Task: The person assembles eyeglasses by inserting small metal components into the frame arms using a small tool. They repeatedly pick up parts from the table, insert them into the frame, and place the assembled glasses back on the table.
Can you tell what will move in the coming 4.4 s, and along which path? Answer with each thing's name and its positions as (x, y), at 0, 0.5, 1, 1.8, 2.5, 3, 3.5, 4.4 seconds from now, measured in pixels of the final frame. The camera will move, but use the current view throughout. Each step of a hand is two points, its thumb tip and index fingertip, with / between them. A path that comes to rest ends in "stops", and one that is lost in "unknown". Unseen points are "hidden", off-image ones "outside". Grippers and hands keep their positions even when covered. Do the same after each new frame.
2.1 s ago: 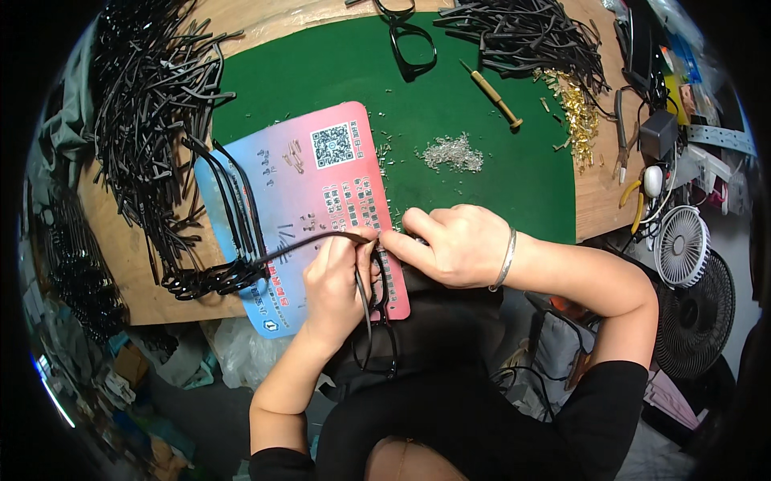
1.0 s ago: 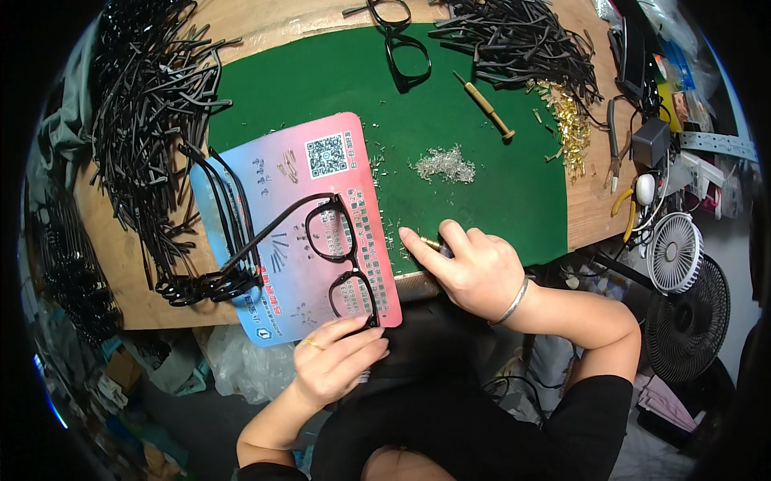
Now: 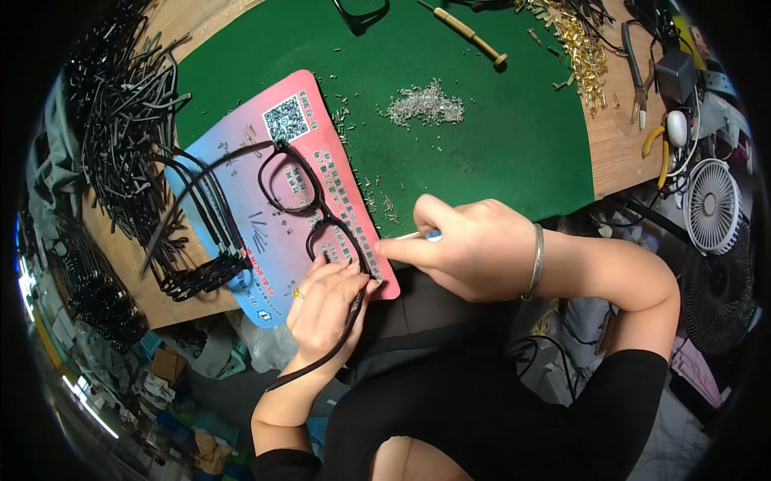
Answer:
small screwdriver with blue cap: (424, 236) (416, 258) (408, 259) (398, 258) (406, 233) (416, 226) (446, 211) (550, 24)
black eyeglass frame: (316, 213) (324, 211) (325, 211) (322, 209) (270, 317) (214, 283) hidden hidden
black temple arm: (331, 350) (343, 357) (352, 359) (341, 349) (258, 230) hidden hidden hidden
left hand: (370, 282)/(362, 277) (365, 279)/(361, 279) (366, 279)/(362, 277) (366, 273)/(361, 275) (358, 370)/(337, 367) (255, 255)/(236, 250) (151, 278)/(154, 285) (314, 253)/(327, 218)
right hand: (432, 260)/(392, 246) (420, 283)/(378, 276) (408, 283)/(386, 259) (404, 267)/(380, 253) (419, 250)/(389, 218) (428, 247)/(402, 213) (445, 230)/(427, 194) (534, 33)/(546, 34)

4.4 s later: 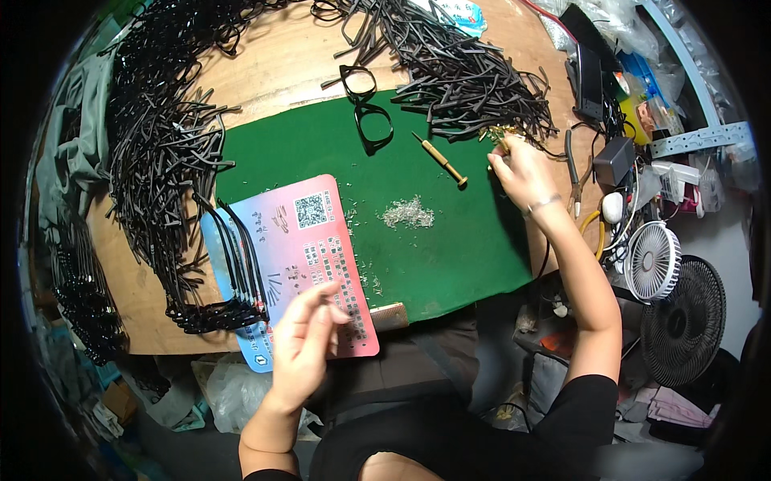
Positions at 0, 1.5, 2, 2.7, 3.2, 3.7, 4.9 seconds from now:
small screwdriver with blue cap: (504, 147) (447, 284) (439, 287) (407, 304) (393, 308) (380, 314) (428, 278)
black temple arm: (328, 303) (364, 307) (355, 306) (363, 302) (361, 301) (362, 301) hidden
left hand: (324, 306)/(334, 284) (362, 313)/(368, 290) (353, 313)/(357, 293) (362, 310)/(361, 291) (360, 307)/(360, 286) (361, 305)/(359, 283) (453, 127)/(459, 120)
right hand: (491, 155)/(500, 154) (438, 300)/(419, 272) (437, 299)/(414, 274) (397, 324)/(376, 303) (383, 314)/(375, 302) (384, 319)/(379, 306) (416, 291)/(415, 269)

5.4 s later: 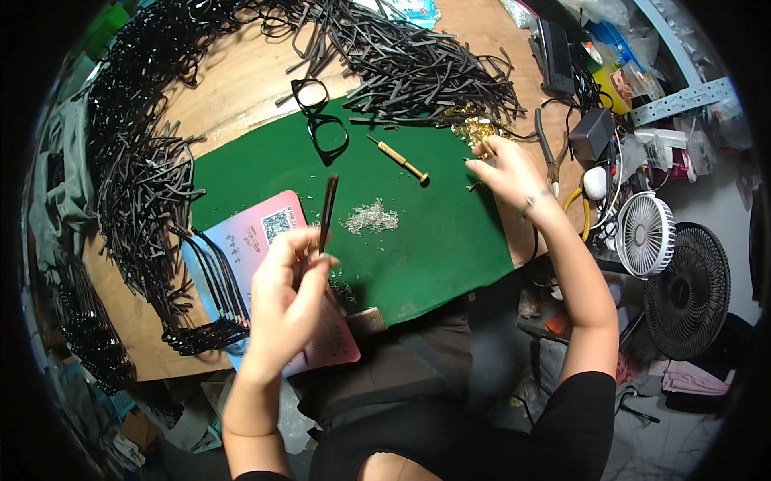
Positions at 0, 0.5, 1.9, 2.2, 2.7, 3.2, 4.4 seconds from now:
small screwdriver with blue cap: (487, 150) (417, 281) (395, 297) (399, 281) (423, 249) (418, 250) (350, 307)
black temple arm: (328, 214) (375, 316) (351, 331) (342, 303) (337, 314) (324, 308) (325, 300)
left hand: (324, 254)/(323, 238) (368, 336)/(369, 318) (344, 337)/(349, 310) (337, 312)/(341, 289) (334, 322)/(338, 299) (325, 313)/(328, 292) (324, 307)/(322, 284)
right hand: (472, 159)/(482, 156) (396, 307)/(404, 304) (378, 326)/(381, 276) (395, 309)/(389, 249) (409, 265)/(395, 240) (410, 270)/(389, 243) (342, 309)/(336, 305)

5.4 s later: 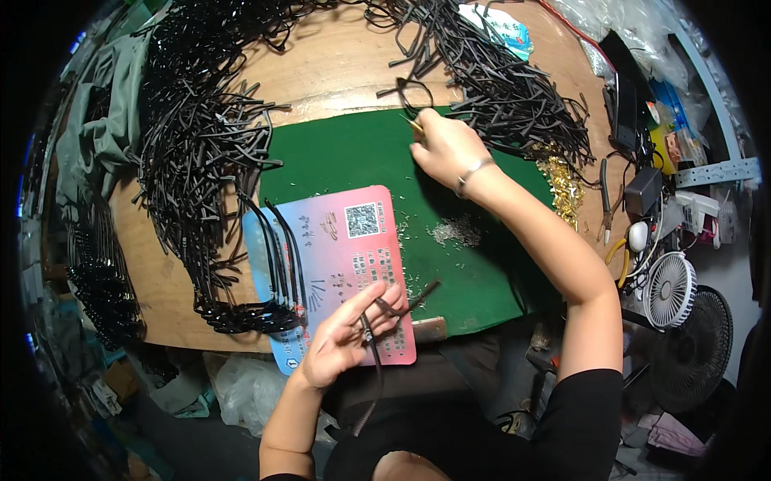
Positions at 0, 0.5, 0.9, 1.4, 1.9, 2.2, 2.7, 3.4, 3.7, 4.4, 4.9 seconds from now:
small screwdriver with blue cap: (418, 129) (450, 342) (450, 331) (461, 300) (454, 290) (455, 288) (437, 299) (433, 294) (429, 292) (439, 295) (450, 286)
black eyeglass frame: (417, 111) (400, 331) (401, 331) (392, 344) (394, 343) (402, 350) (385, 356) (391, 352) (392, 351) (378, 303) (377, 301)
black temple arm: (378, 375) (359, 345) (371, 339) (379, 339) (381, 348) (390, 349) (364, 355) (381, 356) (382, 356) (362, 314) (317, 378)
black temple arm: (410, 305) (306, 265) (307, 298) (341, 326) (341, 327) (354, 331) (344, 259) (347, 278) (348, 287) (339, 260) (343, 258)
left hand: (364, 342)/(380, 283) (343, 281)/(341, 276) (362, 282)/(361, 277) (372, 293)/(375, 285) (377, 294)/(381, 286) (390, 299)/(392, 292) (388, 291)/(389, 292) (387, 294)/(387, 290) (388, 295)/(389, 290) (352, 271)/(352, 247) (350, 337)/(352, 304)
right hand: (417, 142)/(424, 130) (433, 359)/(428, 350) (431, 347)/(425, 320) (455, 315)/(451, 281) (445, 307)/(429, 280) (445, 303)/(427, 275) (427, 321)/(403, 303) (427, 317)/(411, 297) (424, 318)/(411, 296) (445, 311)/(435, 275) (442, 299)/(424, 278)

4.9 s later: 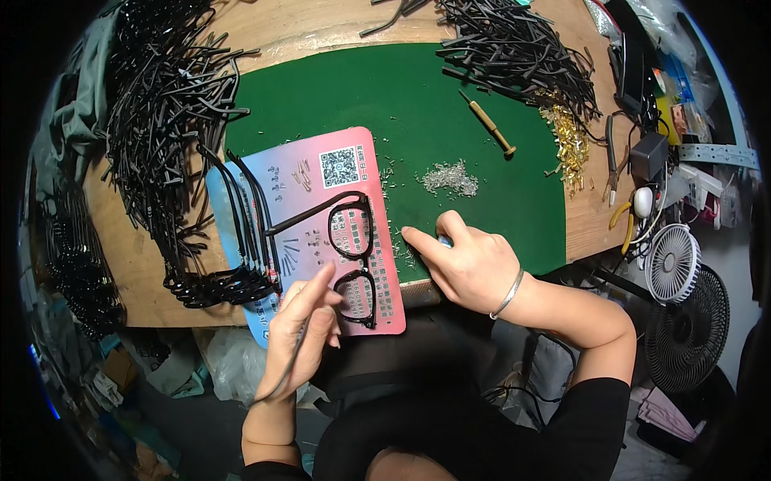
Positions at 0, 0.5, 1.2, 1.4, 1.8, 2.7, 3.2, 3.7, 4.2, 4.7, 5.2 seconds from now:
small screwdriver with blue cap: (443, 242) (442, 243) (441, 263) (434, 277) (417, 300) (407, 299) (432, 278) (440, 266) (446, 253) (457, 244) (463, 243)
black eyeglass frame: (359, 261) (359, 261) (348, 242) (348, 242) (352, 243) (353, 240) (303, 391) (234, 302) hidden hidden hidden
stack of assembled black eyeglasses: (222, 287) (222, 287) (222, 287) (222, 287) (222, 287) (222, 287) (222, 287) (222, 287) (257, 305) (70, 222) hidden
black temple arm: (294, 355) (312, 413) (356, 379) (323, 360) (325, 361) (332, 368) (326, 281) hidden hidden hidden hidden
black temple arm: (313, 209) (313, 209) (280, 168) (278, 163) (276, 167) (283, 162) hidden hidden hidden hidden hidden
left hand: (329, 305)/(330, 265) (351, 338)/(354, 322) (368, 313)/(365, 310) (366, 312)/(359, 308) (364, 313)/(359, 310) (364, 310)/(362, 309) (263, 426)/(237, 420) (282, 292)/(262, 278) (263, 318)/(253, 308) (72, 244)/(67, 220) (138, 245)/(131, 234)
right hand: (434, 258)/(414, 233) (435, 259)/(408, 230) (424, 285)/(403, 259) (422, 306)/(394, 284) (408, 324)/(388, 307) (406, 317)/(400, 299) (435, 289)/(423, 260) (437, 278)/(426, 254) (438, 263)/(431, 242) (446, 250)/(445, 241) (450, 252)/(450, 240)

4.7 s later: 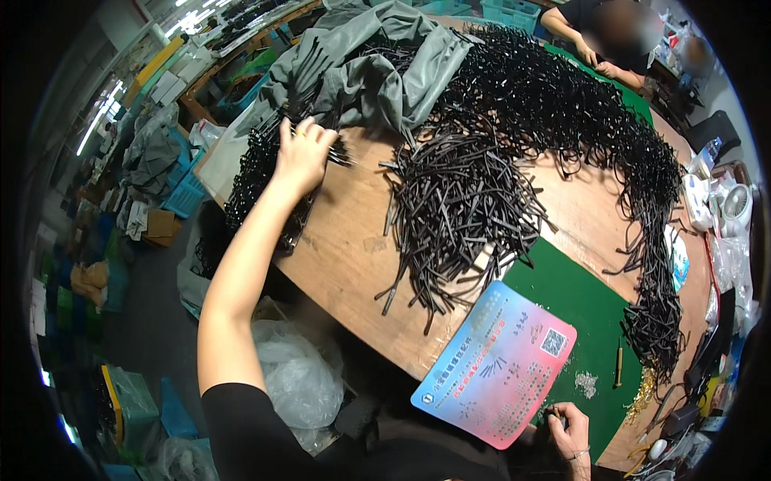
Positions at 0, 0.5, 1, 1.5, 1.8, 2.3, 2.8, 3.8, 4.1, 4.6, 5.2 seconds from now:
small screwdriver with blue cap: (558, 417) (561, 419) (555, 422) (615, 347) (634, 343) (576, 428) (555, 433) (585, 420) (579, 416) (579, 417) (549, 426)
black temple arm: hidden hidden hidden (414, 249) (497, 382) (535, 436) (520, 448) (526, 412) (526, 410) stops
left hand: (309, 157)/(327, 140) (373, 240)/(375, 226) (409, 234)/(400, 221) (429, 238)/(427, 227) (504, 353)/(511, 339) (527, 441)/(545, 428) (516, 449)/(533, 443) (516, 416)/(533, 404) (518, 415)/(534, 403) (519, 416)/(530, 404) (518, 412)/(528, 398)
right hand: (550, 417)/(552, 412) (551, 420)/(555, 413) (546, 425)/(551, 414) (616, 343)/(627, 336) (630, 347)/(634, 345) (557, 435)/(557, 428) (537, 446)/(537, 434) (568, 421)/(582, 403) (564, 419)/(576, 400) (564, 421)/(576, 399) (532, 434)/(535, 414)

